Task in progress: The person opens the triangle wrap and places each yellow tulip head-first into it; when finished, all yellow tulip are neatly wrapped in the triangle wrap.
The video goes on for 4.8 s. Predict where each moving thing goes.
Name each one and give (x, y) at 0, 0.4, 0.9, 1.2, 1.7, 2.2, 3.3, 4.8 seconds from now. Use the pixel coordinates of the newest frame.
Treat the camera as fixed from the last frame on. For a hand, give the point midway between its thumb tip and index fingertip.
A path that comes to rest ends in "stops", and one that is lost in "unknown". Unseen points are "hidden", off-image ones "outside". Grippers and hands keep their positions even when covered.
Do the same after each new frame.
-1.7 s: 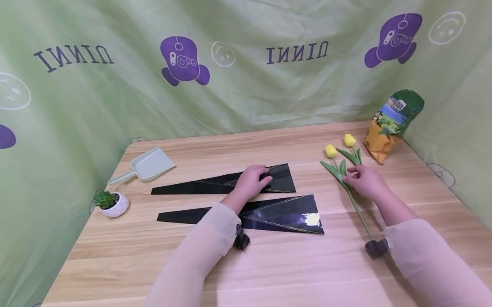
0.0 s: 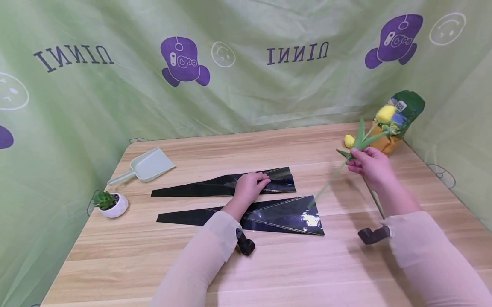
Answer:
yellow tulip with green stem: (352, 154) (358, 147) (356, 148) (357, 147) (355, 149) (323, 162) (291, 173) (275, 175)
right hand: (354, 150) (363, 142) (359, 144) (360, 143) (359, 145) (325, 160) (307, 166) (303, 166)

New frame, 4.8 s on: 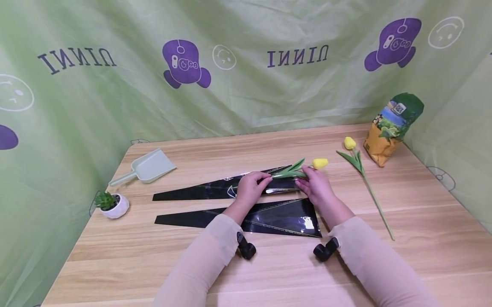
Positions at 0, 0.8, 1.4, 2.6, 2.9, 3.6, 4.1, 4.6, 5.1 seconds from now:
yellow tulip with green stem: (275, 177) (276, 177) (270, 179) (242, 185) (239, 185) stops
left hand: (272, 178) (271, 178) (272, 178) (273, 178) (273, 178) (272, 179) (272, 179) (274, 182) (293, 205)
right hand: (303, 167) (317, 166) (317, 171) (291, 178) (288, 179) (301, 175) (328, 174) (362, 178) (370, 184)

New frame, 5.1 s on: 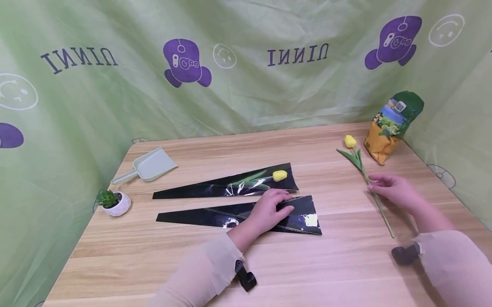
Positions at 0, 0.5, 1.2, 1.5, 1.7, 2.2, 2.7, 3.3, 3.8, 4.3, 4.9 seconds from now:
yellow tulip with green stem: (364, 175) (364, 175) (362, 174) (357, 171) (354, 165) (352, 160) (343, 174) (334, 190) (330, 193) stops
right hand: (370, 182) (369, 182) (367, 181) (361, 177) (351, 171) (346, 166) (331, 184) (317, 196) (315, 197) (331, 190) (354, 185)

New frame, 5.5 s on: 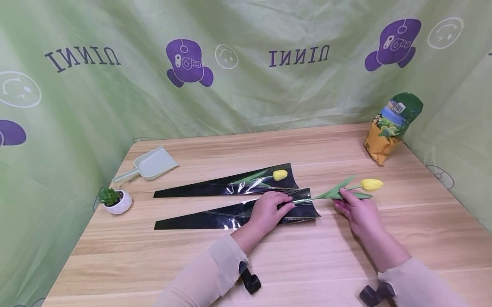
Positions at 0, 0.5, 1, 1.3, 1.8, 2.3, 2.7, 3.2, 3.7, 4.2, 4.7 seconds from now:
yellow tulip with green stem: (318, 197) (303, 199) (302, 198) (303, 199) (304, 199) (306, 199) (293, 203) (278, 206) (268, 208) (259, 209) hidden
right hand: (342, 189) (326, 191) (341, 187) (354, 186) (362, 186) (362, 191) (347, 196) (329, 199) (320, 204) (310, 206) unknown

